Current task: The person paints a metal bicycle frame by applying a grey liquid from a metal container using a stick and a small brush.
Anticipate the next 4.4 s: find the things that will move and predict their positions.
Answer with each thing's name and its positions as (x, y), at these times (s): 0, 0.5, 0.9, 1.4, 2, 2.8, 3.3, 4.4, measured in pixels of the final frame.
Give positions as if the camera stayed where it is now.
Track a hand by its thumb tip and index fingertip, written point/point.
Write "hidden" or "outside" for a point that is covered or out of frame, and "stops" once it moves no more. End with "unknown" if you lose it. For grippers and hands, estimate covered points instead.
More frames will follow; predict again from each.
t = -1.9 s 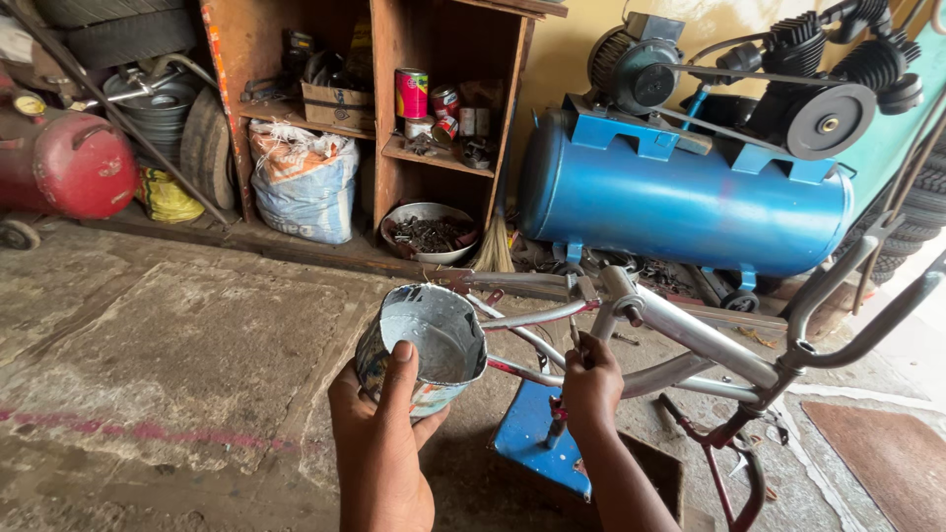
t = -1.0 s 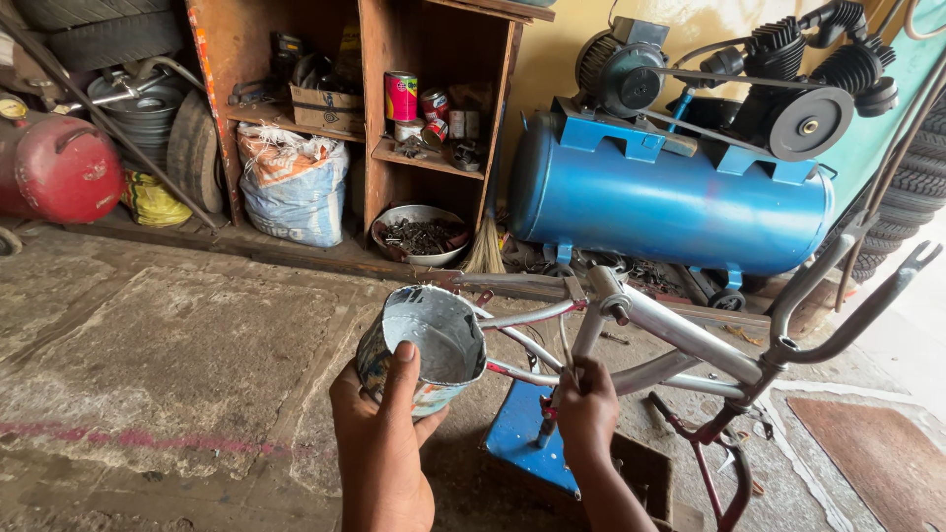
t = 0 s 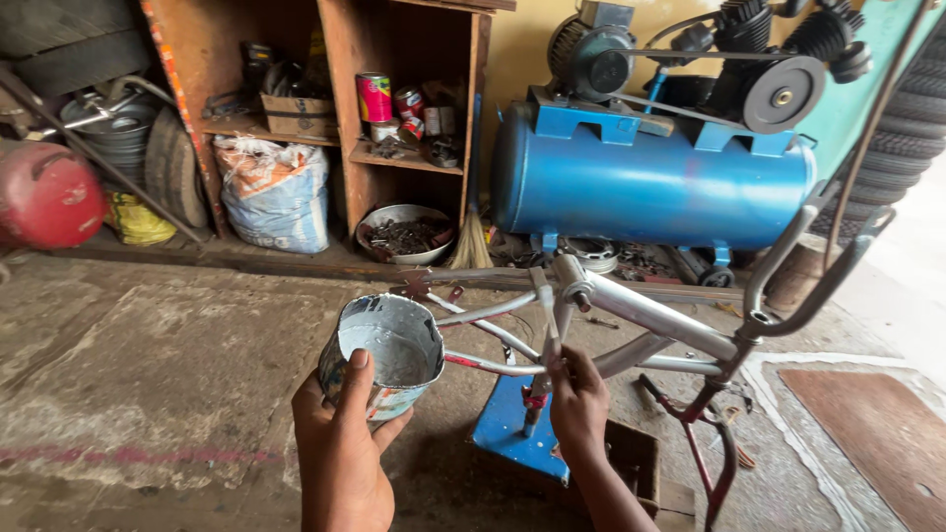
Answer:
paint-stained metal can: (383, 356) (361, 356) (367, 359) (382, 356) (361, 363) (329, 363) (321, 362) (303, 363)
small thin paintbrush: (551, 328) (465, 352) (525, 332) (432, 368) (459, 352) (447, 353) (423, 352) (411, 372)
left hand: (359, 351)/(358, 354) (332, 356)/(331, 358) (343, 359)/(339, 359) (378, 365)/(336, 351) (345, 361)/(320, 366) (297, 361)/(295, 361) (293, 363)/(280, 364) (282, 366)/(254, 381)
right hand: (557, 362)/(553, 348) (476, 385)/(474, 370) (523, 366)/(521, 349) (485, 369)/(464, 359) (491, 383)/(482, 373) (461, 386)/(462, 373) (435, 384)/(440, 366) (420, 388)/(422, 371)

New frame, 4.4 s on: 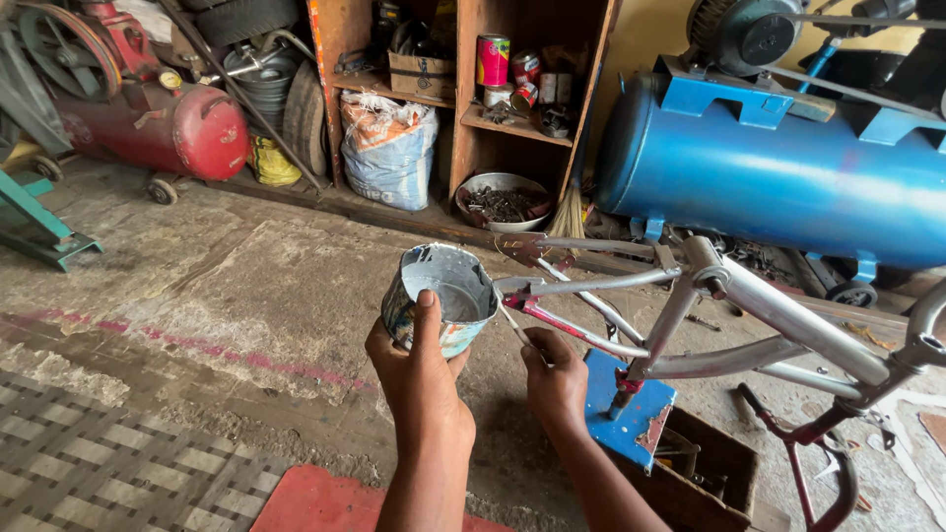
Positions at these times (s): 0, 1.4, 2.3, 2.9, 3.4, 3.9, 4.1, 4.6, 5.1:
paint-stained metal can: (440, 301) (444, 301) (453, 308) (466, 310) (468, 308) (470, 312) (474, 313) (533, 328) (533, 327)
small thin paintbrush: (520, 332) (513, 323) (573, 327) (622, 310) (616, 293) (642, 304) (669, 290) (613, 323) (612, 341)
left hand: (428, 299)/(393, 311) (427, 298)/(398, 305) (440, 302)/(411, 308) (454, 306)/(421, 308) (457, 303)/(430, 301) (463, 310)/(426, 311) (463, 310)/(430, 310) (529, 332)/(488, 314) (534, 332)/(482, 313)
right hand: (527, 349)/(531, 333) (495, 352)/(502, 344) (604, 330)/(595, 321) (638, 331)/(635, 318) (662, 304)/(634, 299) (694, 307)/(674, 309) (726, 298)/(708, 303) (654, 333)/(640, 324) (665, 345)/(646, 341)

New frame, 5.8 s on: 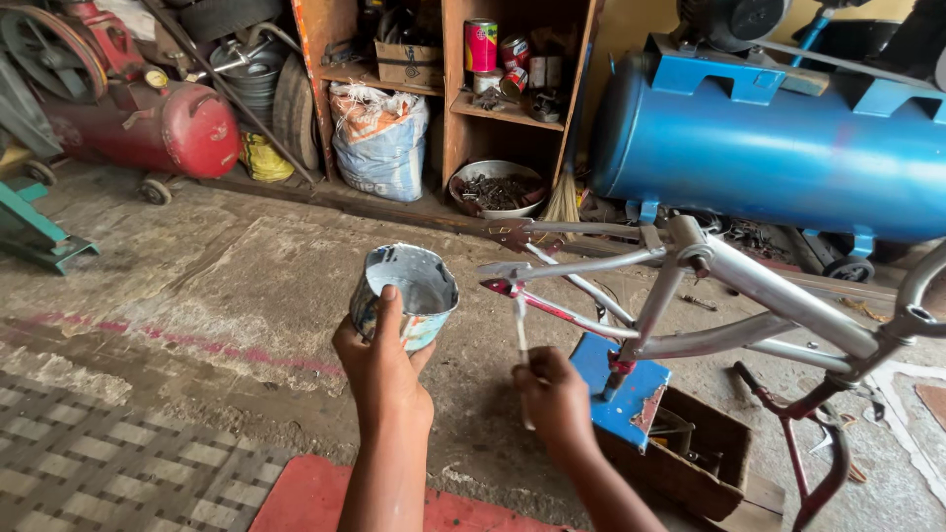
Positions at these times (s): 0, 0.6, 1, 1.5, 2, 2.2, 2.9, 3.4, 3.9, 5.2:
paint-stained metal can: (405, 297) (405, 299) (407, 293) (403, 294) (398, 294) (396, 292) (403, 294) (406, 296) (413, 301) (440, 302)
small thin paintbrush: (522, 340) (554, 303) (553, 299) (537, 299) (507, 318) (483, 311) (502, 314) (494, 320) (521, 324) (587, 361)
left hand: (389, 293)/(363, 307) (395, 291)/(385, 292) (396, 288)/(369, 298) (392, 289)/(363, 299) (386, 290)/(359, 302) (383, 287)/(359, 297) (392, 290)/(366, 301) (394, 290)/(366, 300) (405, 297)/(375, 304) (434, 296)/(417, 295)
right hand: (520, 371)/(527, 363) (581, 311)/(574, 298) (585, 311)/(578, 299) (563, 318)/(559, 304) (509, 343)/(514, 334) (489, 332)/(492, 319) (499, 335)/(503, 325) (483, 344)/(490, 336) (529, 347)/(528, 339) (569, 387)/(577, 376)

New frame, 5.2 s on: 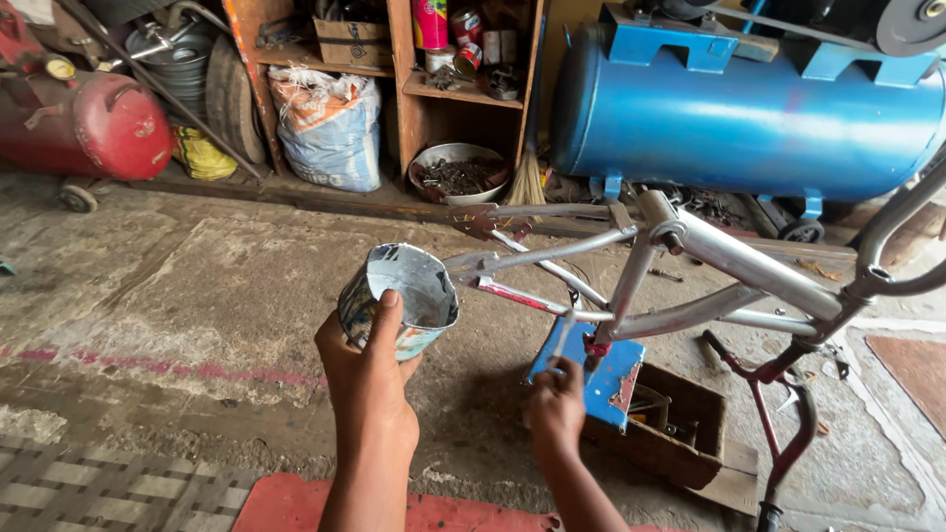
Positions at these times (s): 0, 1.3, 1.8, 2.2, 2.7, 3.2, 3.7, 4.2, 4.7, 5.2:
paint-stained metal can: (399, 300) (412, 307) (401, 305) (403, 298) (383, 294) (411, 296) (425, 298) (430, 316) (534, 321) (562, 340)
small thin paintbrush: (560, 344) (495, 318) (500, 344) (556, 358) (474, 321) (543, 358) (594, 360) (557, 341) (634, 304) (623, 329)
left hand: (392, 296)/(373, 294) (409, 305)/(373, 303) (384, 297)/(382, 297) (390, 294)/(379, 291) (371, 292)/(334, 301) (399, 291)/(382, 288) (415, 292)/(410, 289) (426, 317)/(378, 313) (539, 332)/(478, 305) (575, 352)/(510, 318)
right hand: (543, 372)/(551, 360) (530, 334)/(512, 318) (498, 361)/(490, 353) (541, 368)/(550, 359) (463, 352)/(468, 339) (534, 367)/(543, 354) (588, 385)/(593, 370) (557, 382)/(557, 360) (666, 315)/(656, 304) (671, 338)/(656, 329)

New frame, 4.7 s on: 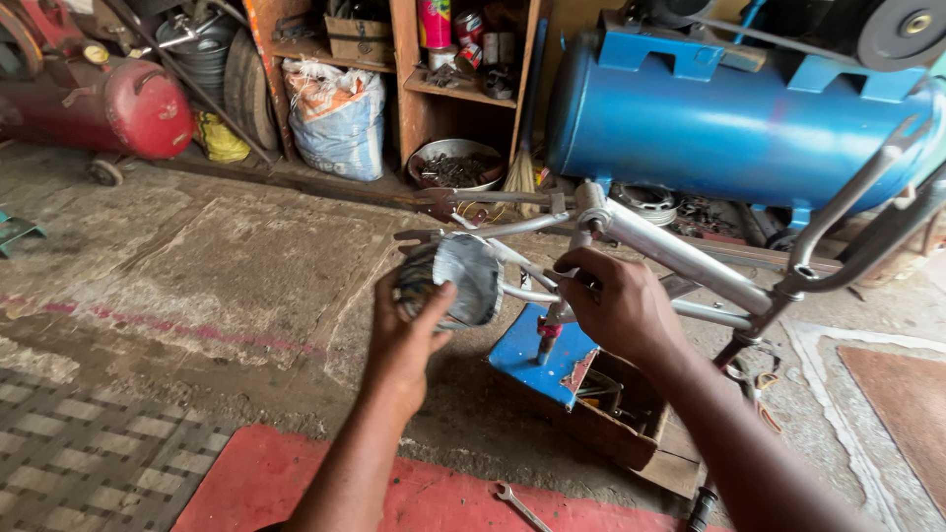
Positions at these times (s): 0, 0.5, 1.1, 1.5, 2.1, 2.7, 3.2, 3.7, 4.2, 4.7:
paint-stained metal can: (451, 282) (467, 297) (469, 289) (467, 286) (462, 287) (464, 284) (465, 289) (482, 290) (487, 292) (499, 289)
small thin paintbrush: (541, 272) (526, 292) (536, 273) (582, 255) (593, 282) (622, 243) (591, 335) (593, 314) (570, 328) (672, 310)
left hand: (446, 289)/(407, 268) (468, 304)/(429, 279) (453, 285)/(433, 280) (445, 276)/(439, 277) (447, 276)/(435, 284) (450, 275)/(436, 283) (452, 281)/(435, 283) (468, 282)/(450, 285) (474, 282)/(455, 286) (483, 281)/(467, 283)
right hand: (566, 282)/(562, 273) (564, 300)/(556, 294) (563, 279)/(559, 272) (596, 292)/(586, 293) (616, 287)/(613, 285) (643, 248)/(638, 250) (611, 349)/(609, 341) (598, 336)/(597, 332) (572, 346)/(574, 347) (679, 337)/(680, 328)

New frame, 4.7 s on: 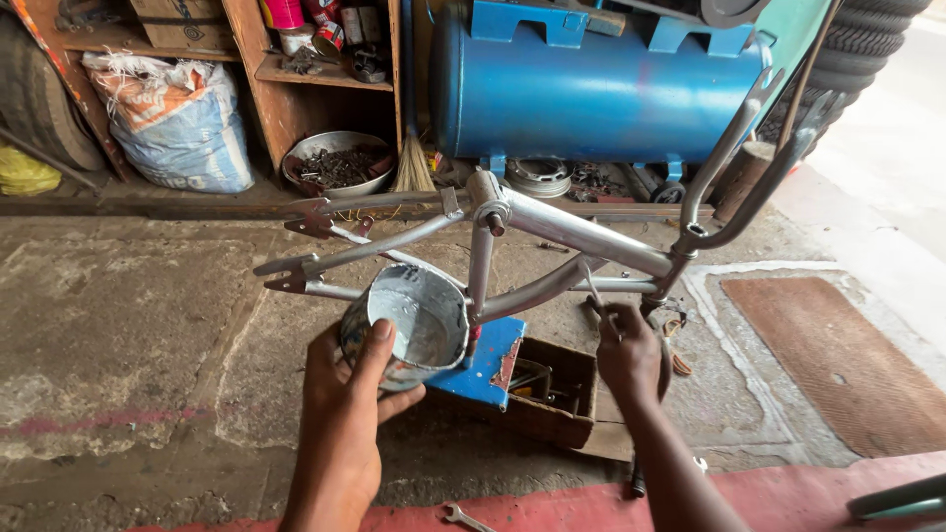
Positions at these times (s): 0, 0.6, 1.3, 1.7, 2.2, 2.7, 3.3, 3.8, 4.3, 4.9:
paint-stained metal can: (406, 325) (473, 323) (465, 319) (462, 327) (449, 331) (451, 329) (452, 337) (454, 315) (424, 315) (436, 312)
small thin paintbrush: (596, 296) (636, 289) (610, 300) (515, 345) (594, 309) (592, 312) (588, 332) (528, 271) (507, 290) (556, 300)
left hand: (383, 324)/(368, 322) (456, 312)/(433, 316) (439, 311)/(423, 319) (437, 329)/(413, 324) (422, 332)/(401, 329) (426, 329)/(397, 325) (431, 334)/(393, 331) (453, 322)/(405, 308) (422, 322)/(369, 319) (399, 313)/(391, 316)
right hand: (607, 322)/(607, 312) (642, 314)/(636, 302) (612, 325)/(609, 316) (550, 355)/(540, 345) (601, 315)/(592, 303) (602, 319)/(598, 305) (596, 340)/(590, 328) (557, 277)/(554, 272) (537, 294)/(535, 294) (556, 301)/(553, 297)

